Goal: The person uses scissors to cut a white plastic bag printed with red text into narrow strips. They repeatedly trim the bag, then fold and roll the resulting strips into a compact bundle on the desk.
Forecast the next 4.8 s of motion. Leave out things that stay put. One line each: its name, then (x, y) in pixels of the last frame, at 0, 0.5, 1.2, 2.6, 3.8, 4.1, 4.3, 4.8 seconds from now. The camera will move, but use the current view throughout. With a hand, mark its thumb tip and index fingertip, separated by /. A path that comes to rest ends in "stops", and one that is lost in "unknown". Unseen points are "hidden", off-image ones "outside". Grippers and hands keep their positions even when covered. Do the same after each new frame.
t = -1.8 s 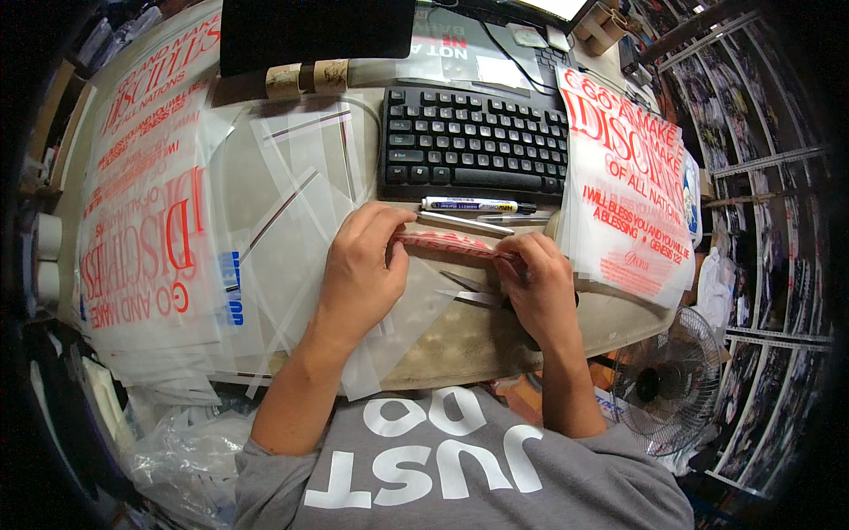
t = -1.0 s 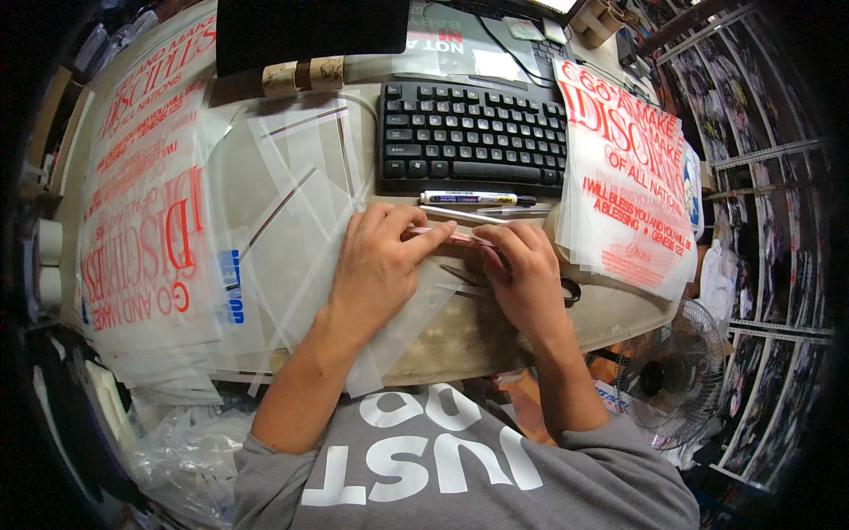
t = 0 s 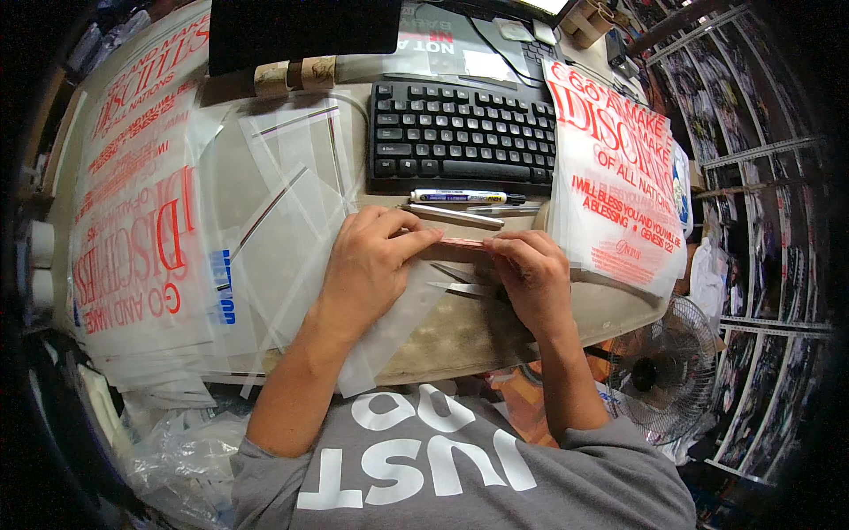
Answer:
folded white plastic strip with red print: (459, 242) (439, 238) (450, 236) (451, 240) (447, 239) (453, 243) (444, 242) (440, 239)
left hand: (409, 250)/(437, 236) (379, 238)/(395, 195) (388, 240)/(401, 211) (389, 240)/(398, 224) (415, 242)/(425, 220) (418, 247)/(427, 236) (421, 249)/(428, 240) (390, 244)/(399, 222)
right hand: (496, 255)/(491, 245) (499, 258)/(499, 244) (503, 256)/(507, 239) (509, 254)/(509, 238) (501, 253)/(499, 242) (491, 255)/(492, 240) (465, 255)/(465, 244) (485, 254)/(482, 244)

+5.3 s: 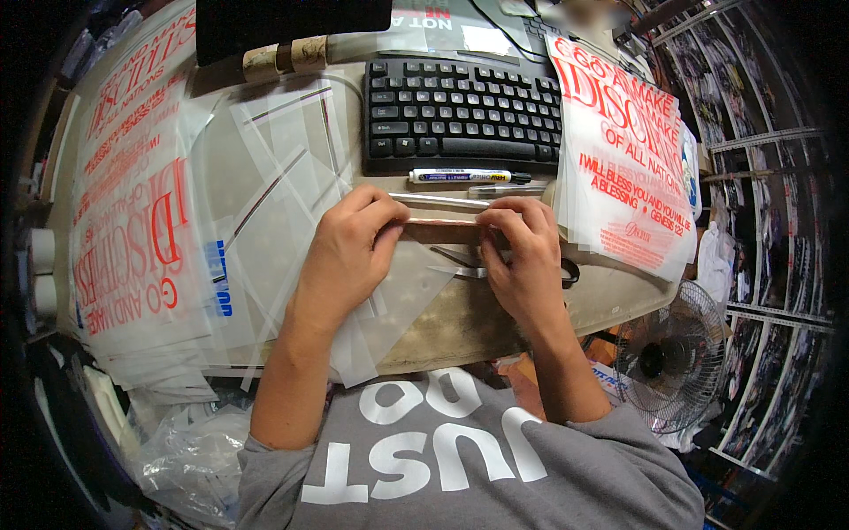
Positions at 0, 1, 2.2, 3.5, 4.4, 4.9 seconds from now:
folded white plastic strip with red print: (443, 221) (453, 217) (462, 223) (449, 221) (453, 218) (457, 216)
left hand: (394, 229)/(399, 215) (392, 227)/(397, 213) (400, 231)/(406, 216) (386, 229)/(390, 210) (416, 230)/(430, 213) (404, 227)/(432, 206)
right hand: (491, 239)/(486, 221) (507, 233)/(511, 195) (516, 232)/(512, 200) (512, 238)/(508, 223) (502, 234)/(505, 219) (505, 257)/(517, 221)

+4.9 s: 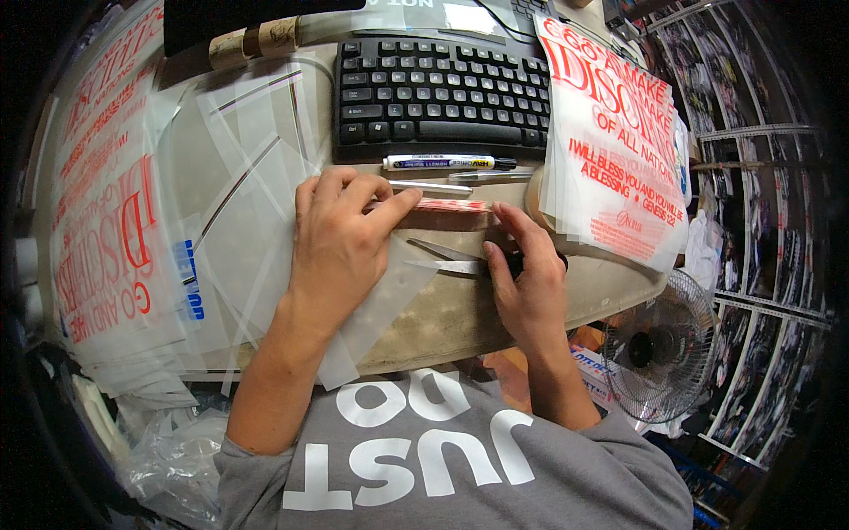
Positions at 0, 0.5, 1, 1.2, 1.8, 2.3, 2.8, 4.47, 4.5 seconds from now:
folded white plastic strip with red print: (438, 205) (433, 204) (481, 204) (468, 186) (449, 163) (463, 145) (470, 136) (483, 157) (488, 158)
left hand: (381, 218)/(410, 195) (373, 211)/(393, 174) (411, 223)/(424, 205) (427, 201)/(438, 186) (441, 193)/(438, 152) (444, 181)/(441, 156) (456, 183)/(440, 157) (447, 205)/(420, 166) (447, 204)/(420, 165)
right hand: (490, 247)/(502, 210) (497, 218)/(492, 202) (508, 217)/(537, 170) (497, 183)/(510, 155) (480, 143)/(486, 109) (482, 141)/(492, 89) (455, 159)/(492, 84) (426, 131)/(450, 173) (427, 132)/(451, 173)

